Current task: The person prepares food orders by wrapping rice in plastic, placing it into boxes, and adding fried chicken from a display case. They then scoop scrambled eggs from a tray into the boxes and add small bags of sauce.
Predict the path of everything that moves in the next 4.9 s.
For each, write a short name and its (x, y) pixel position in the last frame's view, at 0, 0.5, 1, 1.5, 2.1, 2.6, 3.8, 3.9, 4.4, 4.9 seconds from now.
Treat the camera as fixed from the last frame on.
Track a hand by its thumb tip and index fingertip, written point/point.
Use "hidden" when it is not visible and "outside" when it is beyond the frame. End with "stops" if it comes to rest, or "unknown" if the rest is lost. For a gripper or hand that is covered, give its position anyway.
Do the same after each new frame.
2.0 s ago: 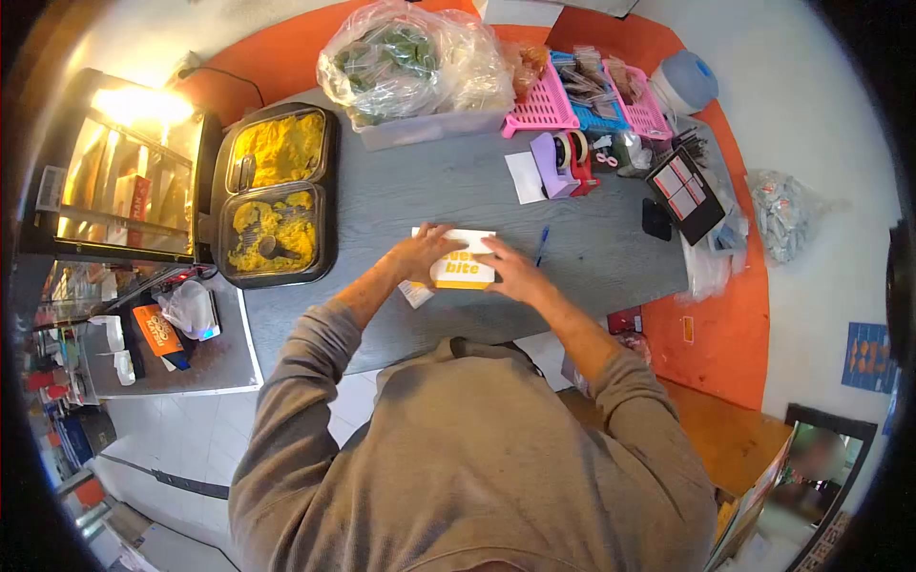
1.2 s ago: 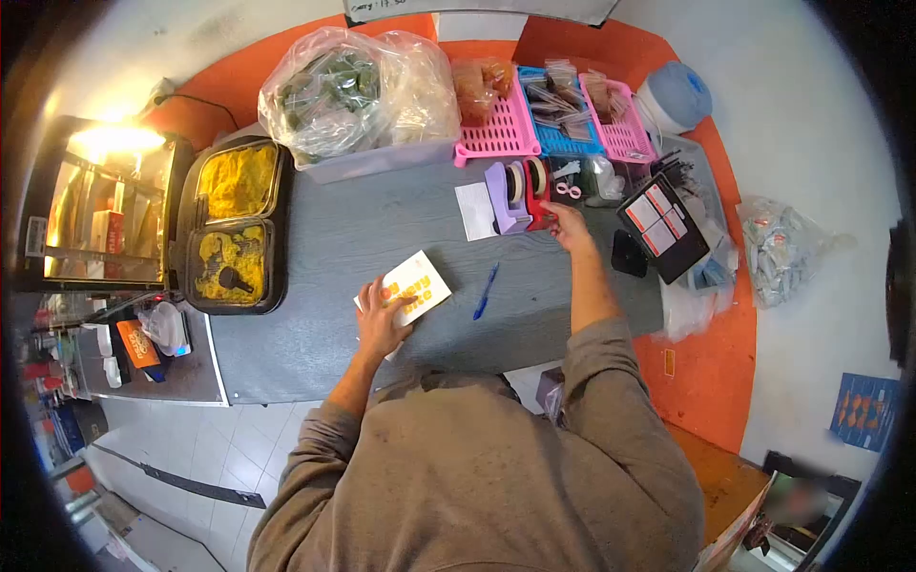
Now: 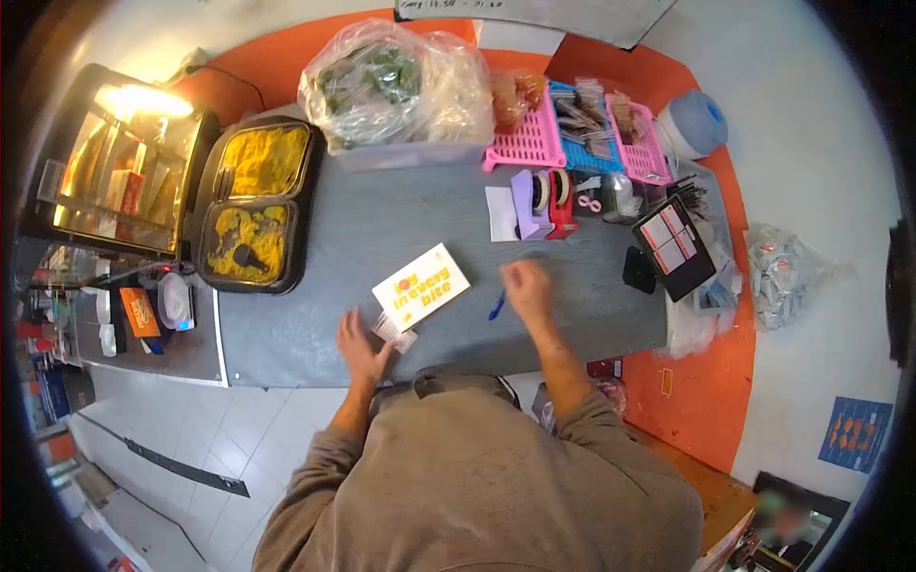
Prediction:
small white order slip: (394, 333) (366, 283) (437, 274) (438, 274) (430, 278) (419, 294) (438, 307) stops
left hand: (394, 339)/(361, 313) (365, 292)/(352, 276) (428, 285)/(433, 255) (425, 285)/(423, 265) (425, 290)/(422, 271) (426, 311)/(415, 298) (451, 324)/(442, 286) (449, 331)/(437, 283) unknown
right hand: (508, 267)/(512, 272) (576, 231)/(574, 228) (577, 276)/(576, 284) (509, 241)/(516, 255) (484, 248)/(498, 246) (693, 260)/(709, 254) (563, 238)/(564, 238) (568, 239)/(570, 238) (575, 239)/(571, 246) (550, 238)/(551, 248)

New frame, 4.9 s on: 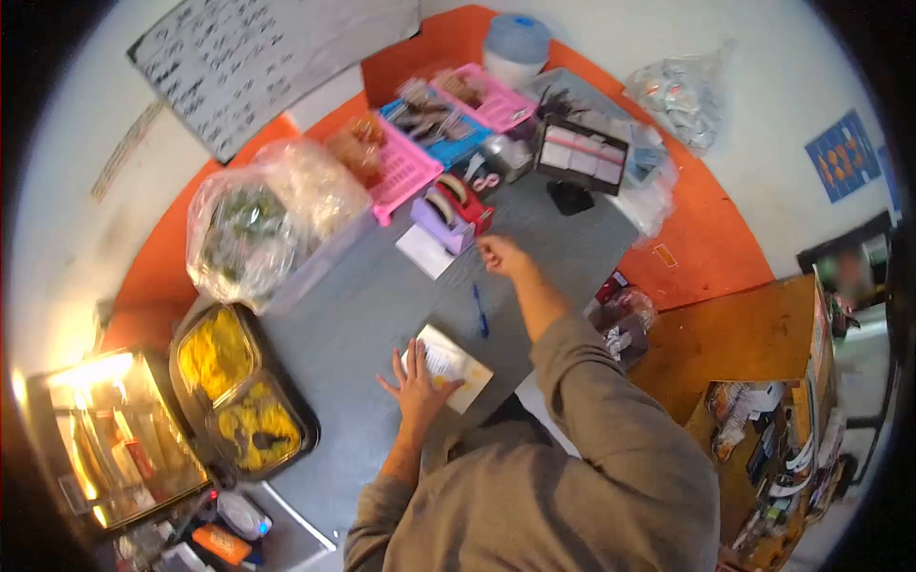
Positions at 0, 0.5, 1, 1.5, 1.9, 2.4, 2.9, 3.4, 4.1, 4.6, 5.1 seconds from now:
white printed food box: (448, 368) (445, 368) (418, 375) (422, 368) (419, 369) (412, 377) stops
small white order slip: (438, 362) (443, 360) (417, 360) stops
wrapped black plastic spoon: hidden hidden hidden hidden hidden (540, 220) (416, 355) (418, 363) stops
clear plastic carrier bag: hidden hidden hidden hidden hidden hidden (657, 208) (687, 185) (697, 190) (641, 277) (648, 353)
left hand: (461, 385)/(416, 345) (461, 386)/(417, 344) (442, 390)/(402, 340) (472, 349)/(408, 334) (468, 349)/(420, 346) (547, 228)/(532, 223) (430, 354)/(398, 354) (586, 236)/(577, 218) (602, 159)/(643, 158) (602, 274)/(603, 279) (643, 358)/(639, 356)
right hand: (477, 235)/(485, 243) (475, 373)/(496, 369) (481, 387)/(478, 380) (592, 91)/(588, 89) (553, 98)/(551, 99) (582, 193)/(573, 187) (664, 206)/(665, 206) (704, 171)/(703, 175) (735, 174)/(719, 179) (703, 250)/(694, 252) (649, 320)/(646, 322)

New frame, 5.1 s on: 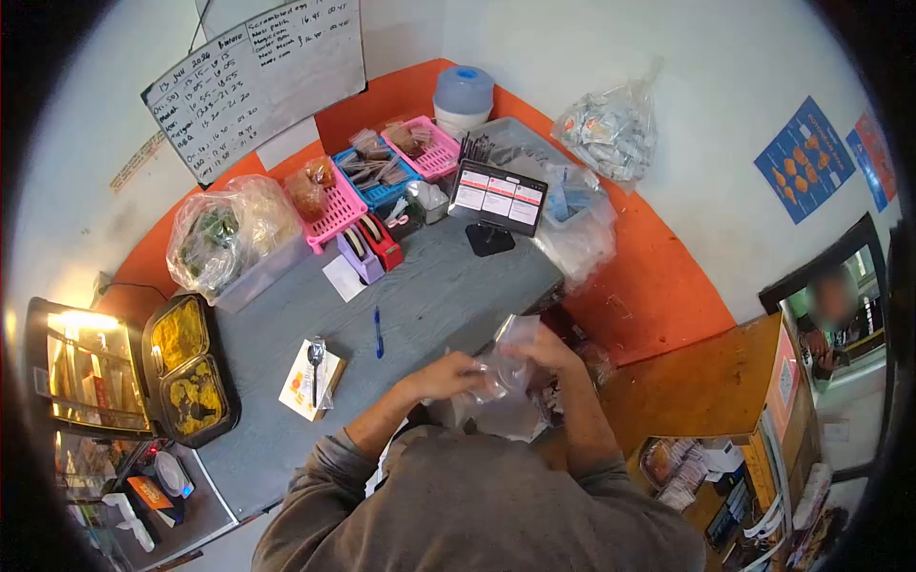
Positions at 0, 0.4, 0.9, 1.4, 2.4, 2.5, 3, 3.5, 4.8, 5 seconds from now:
white printed food box: (312, 380) (312, 380) (312, 380) (312, 380) (312, 380) (312, 380) (301, 380) (241, 455) (261, 413) (268, 413)
wrapped black plastic spoon: (315, 369) (315, 369) (315, 369) (315, 369) (315, 369) (315, 369) (310, 388) hidden hidden hidden
clear plastic carrier bag: (501, 383) (504, 386) (472, 419) (453, 386) (369, 474) (298, 471) (243, 475) (275, 405) (258, 415) (266, 414)
left hand: (487, 385)/(489, 384) (495, 400)/(497, 398) (459, 413)/(460, 406) (378, 407)/(370, 421) (317, 491)/(328, 489) (233, 480)/(240, 469) (201, 467)/(213, 455) (231, 425)/(244, 416) (271, 420)/(262, 394) (289, 423)/(271, 390)
right hand: (506, 349)/(508, 352) (510, 343)/(533, 347) (486, 385)/(503, 387) (545, 355)/(552, 358) (445, 468)/(434, 466) (382, 473)/(376, 470) (314, 386)/(272, 376) (255, 465)/(215, 427) (275, 424)/(269, 410) (285, 420)/(285, 411)

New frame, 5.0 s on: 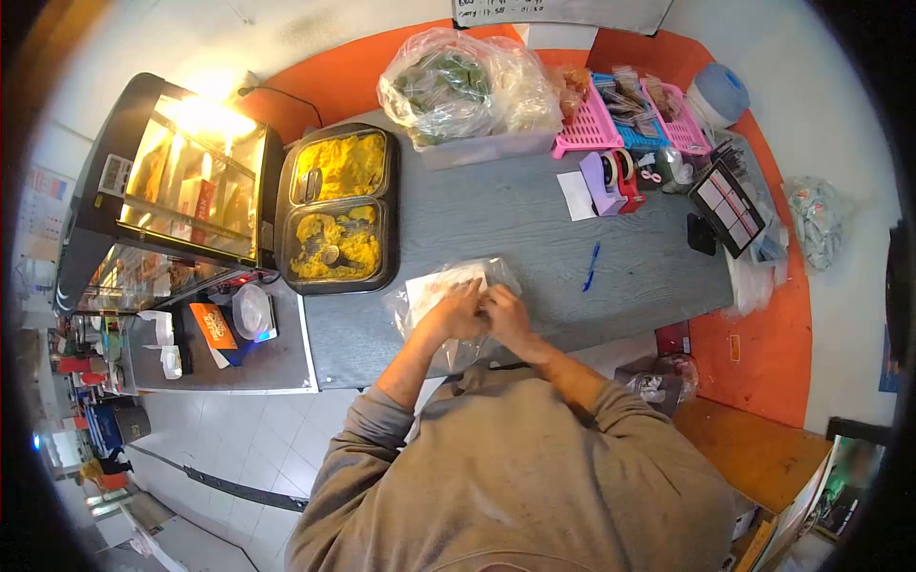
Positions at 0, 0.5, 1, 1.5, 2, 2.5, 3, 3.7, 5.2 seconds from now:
white printed food box: (444, 296) (447, 291) (448, 294) (450, 311) (448, 309) (495, 293) (629, 245) (522, 302) (499, 308)
wrapped black plastic spoon: hidden (471, 285) (459, 280) (451, 292) hidden hidden hidden hidden hidden
clear plastic carrier bag: (454, 300) (463, 299) (459, 284) (449, 302) (448, 308) (469, 291) (631, 209) (515, 290) (491, 295)
left hand: (481, 322)/(472, 277) (461, 329)/(462, 270) (452, 312)/(441, 275) (395, 346)/(392, 321) (445, 322)/(430, 294) (483, 282)/(480, 253) (620, 185)/(616, 178) (524, 277)/(508, 271) (487, 302)/(485, 300)
right hand: (475, 316)/(480, 306) (494, 287)/(504, 283) (499, 243)/(515, 250) (484, 281)/(492, 271) (447, 339)/(445, 290) (427, 312)/(445, 277) (606, 266)/(628, 233) (649, 160)/(650, 161) (507, 306)/(507, 300)

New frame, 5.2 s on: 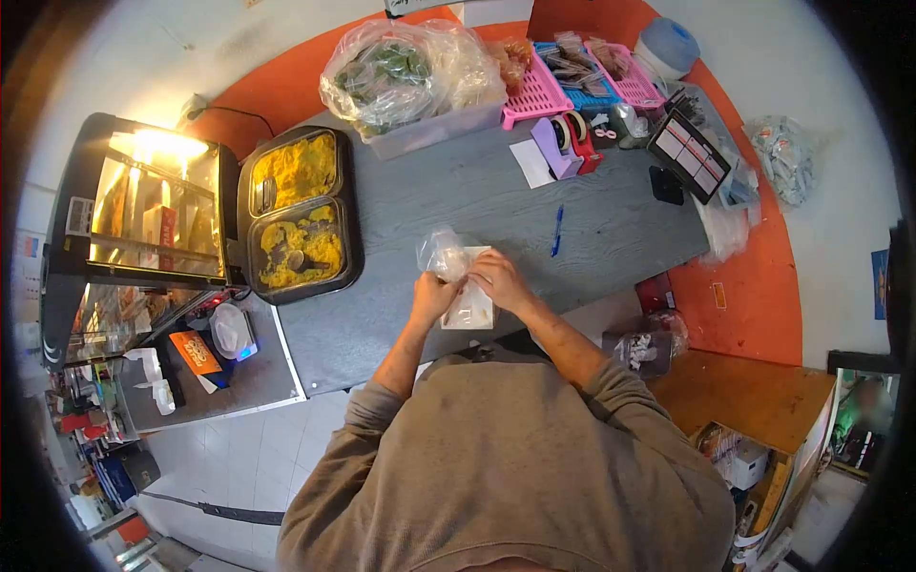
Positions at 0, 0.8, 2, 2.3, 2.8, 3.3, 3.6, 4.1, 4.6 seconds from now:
long printed receipt: hidden hidden (746, 561) (746, 561) (745, 561) (744, 560) (742, 562) (692, 500) (540, 349)
left hand: (454, 280)/(452, 279) (457, 273)/(460, 270) (517, 319)/(506, 309) (592, 363)/(580, 355) (611, 373)/(597, 364) (607, 408)/(591, 397) (617, 416)/(603, 404) (659, 477)/(653, 470) (539, 342)/(547, 336)
right hand: (473, 280)/(473, 275) (470, 284)/(481, 264) (768, 512)/(763, 524) outside outside/(732, 564) (735, 567)/(732, 566) (746, 553)/(740, 558) (694, 504)/(698, 498) (571, 368)/(561, 360)

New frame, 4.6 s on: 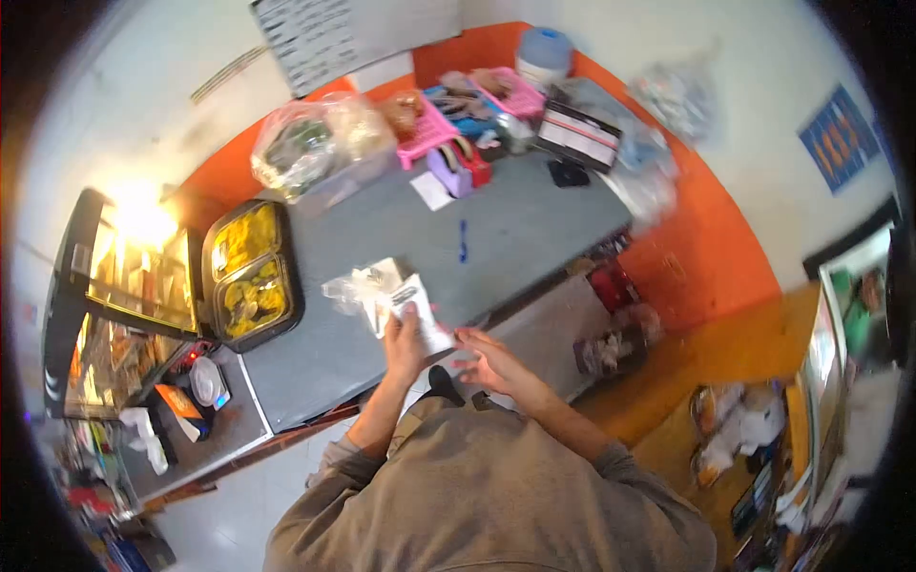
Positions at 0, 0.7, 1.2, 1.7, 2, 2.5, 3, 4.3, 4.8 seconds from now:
white printed food box: (384, 293) (384, 293) (384, 293) (384, 293) (384, 293) (384, 293) (384, 293) (854, 348) (827, 351)
clear plastic carrier bag: (369, 292) (369, 292) (369, 292) (369, 292) (369, 292) (369, 292) (369, 292) (862, 334) (833, 342)
long printed receipt: (421, 315) (407, 248) (430, 216) (390, 290) (390, 284) (394, 284) (395, 284) (856, 352) hidden
left hand: (415, 305)/(427, 303) (408, 244)/(392, 236) (431, 213)/(417, 207) (396, 316)/(404, 327) (401, 301)/(412, 305) (410, 309)/(420, 313) (411, 311)/(421, 314) (758, 355)/(773, 309) (562, 366)/(548, 341)
right hand: (465, 333)/(462, 333) (483, 163)/(481, 167) (430, 205)/(425, 204) (370, 261)/(376, 244) (410, 208)/(415, 204) (485, 164)/(484, 165) (433, 274)/(435, 282) (855, 362)/(846, 359) (833, 329)/(829, 321)

